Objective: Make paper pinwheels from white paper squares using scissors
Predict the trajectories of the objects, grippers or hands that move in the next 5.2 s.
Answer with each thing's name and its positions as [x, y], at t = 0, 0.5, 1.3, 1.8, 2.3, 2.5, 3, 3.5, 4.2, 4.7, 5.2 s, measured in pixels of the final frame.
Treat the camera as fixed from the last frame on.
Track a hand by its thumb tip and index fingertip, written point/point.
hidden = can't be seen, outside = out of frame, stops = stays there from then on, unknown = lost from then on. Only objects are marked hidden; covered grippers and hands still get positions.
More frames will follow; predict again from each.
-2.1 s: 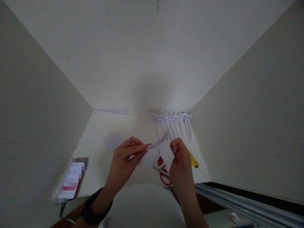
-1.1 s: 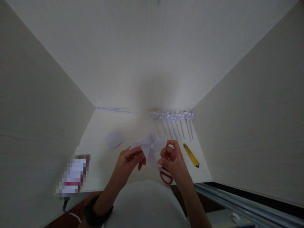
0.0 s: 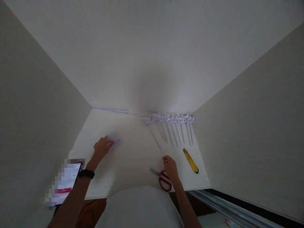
white paper square: [113, 141] [102, 138] [116, 164] [126, 162] [137, 167] [140, 165] [141, 167] [146, 177] [141, 173] [140, 168] [144, 175]
left hand: [113, 141]/[112, 137] [98, 139]/[97, 137] [121, 149]/[129, 149] [131, 153]/[131, 149] [140, 160]/[138, 155] [142, 166]/[140, 162] [142, 162]/[140, 164] [143, 167]/[140, 170] [140, 164]/[135, 168] [137, 163]/[132, 166] [144, 160]/[146, 159]
right hand: [162, 158]/[163, 156] [161, 154]/[162, 152] [142, 154]/[130, 149] [142, 155]/[144, 160] [143, 160]/[147, 164] [146, 158]/[148, 160] [146, 163]/[151, 162] [146, 152]/[146, 153] [149, 158]/[150, 167] [153, 166]/[153, 171] [150, 157]/[148, 160]

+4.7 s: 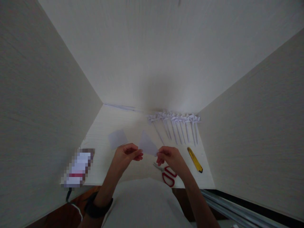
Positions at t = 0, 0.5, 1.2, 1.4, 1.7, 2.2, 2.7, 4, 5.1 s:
white paper square: [148, 146] [152, 147] [150, 158] [150, 158] [151, 159] [151, 162] [151, 161] [147, 157] [152, 153]
left hand: [144, 150]/[139, 153] [150, 146]/[152, 147] [148, 144]/[149, 151] [146, 145]/[146, 155] [146, 148]/[148, 143] [144, 150]/[147, 149] [148, 151]/[149, 151] [141, 148]/[145, 151] [142, 146]/[144, 150]
right hand: [158, 154]/[157, 158] [156, 145]/[154, 148] [159, 155]/[149, 153] [153, 153]/[151, 148] [154, 151]/[153, 152] [153, 154]/[152, 155] [153, 153]/[151, 160] [157, 155]/[158, 160] [155, 150]/[152, 154]

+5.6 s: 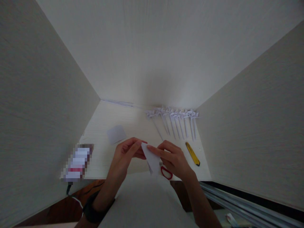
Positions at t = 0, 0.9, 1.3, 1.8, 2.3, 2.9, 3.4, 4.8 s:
white paper square: [152, 158] [150, 152] [146, 153] [147, 150] [149, 150] [142, 148] [140, 141] [139, 134]
red-handled scissors: [165, 170] [165, 170] [165, 170] [165, 170] [165, 170] [165, 167] [161, 163] [162, 168]
left hand: [142, 141]/[147, 145] [144, 144]/[144, 146] [143, 144]/[145, 147] [143, 144]/[142, 147] [146, 144]/[146, 141] [140, 138]/[143, 138] [139, 141]/[135, 131] [138, 135]/[130, 138]
right hand: [159, 153]/[146, 147] [155, 146]/[154, 152] [150, 151]/[147, 154] [154, 150]/[153, 155] [158, 148]/[158, 151] [167, 170]/[168, 166] [159, 160]/[160, 157] [176, 166]/[152, 177]

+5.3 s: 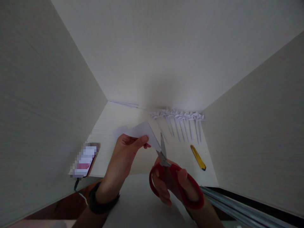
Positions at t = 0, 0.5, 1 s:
right hand: [182, 169]/[157, 180] [176, 169]/[161, 182] [176, 171]/[161, 181]

